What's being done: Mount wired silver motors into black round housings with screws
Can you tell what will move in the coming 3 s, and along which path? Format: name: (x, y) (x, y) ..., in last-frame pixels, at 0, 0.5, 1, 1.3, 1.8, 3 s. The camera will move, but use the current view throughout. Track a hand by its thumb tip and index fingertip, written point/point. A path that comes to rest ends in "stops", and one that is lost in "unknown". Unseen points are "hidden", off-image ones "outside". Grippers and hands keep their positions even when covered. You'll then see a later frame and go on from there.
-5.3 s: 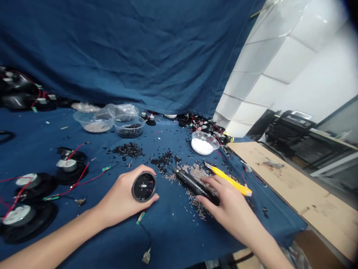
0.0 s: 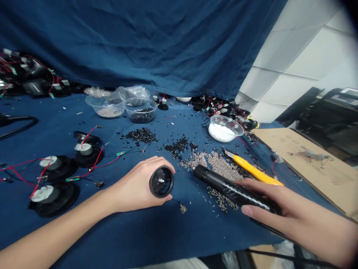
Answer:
black round housing with wired silver motor: (161, 182) (166, 171) (166, 171) (166, 169) (165, 170) (161, 173)
black electric screwdriver: (236, 192) (233, 192) (235, 197) (229, 199) (230, 198) (236, 200)
right hand: (246, 206)/(235, 182) (243, 207)/(232, 185) (244, 211)/(231, 187) (239, 214)/(228, 201) (241, 214)/(228, 195) (245, 214)/(233, 189)

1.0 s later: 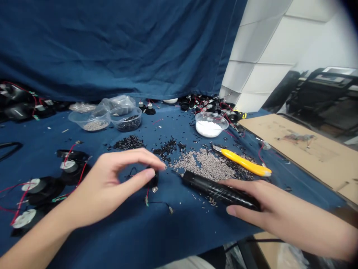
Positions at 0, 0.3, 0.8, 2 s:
right hand: (227, 205)/(218, 183) (223, 208)/(215, 197) (225, 207)/(215, 190) (228, 207)/(219, 184)

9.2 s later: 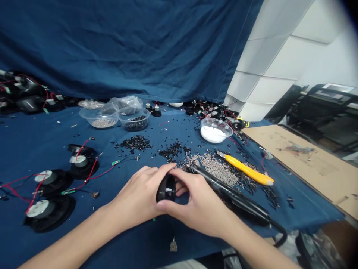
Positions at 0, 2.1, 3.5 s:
black round housing with wired silver motor: (167, 190) hidden (93, 184)
left hand: (169, 197)/(174, 165) (131, 192)/(145, 175) (167, 159)/(166, 163)
right hand: (163, 204)/(165, 179) (195, 141)/(190, 135) (304, 104)/(300, 105)

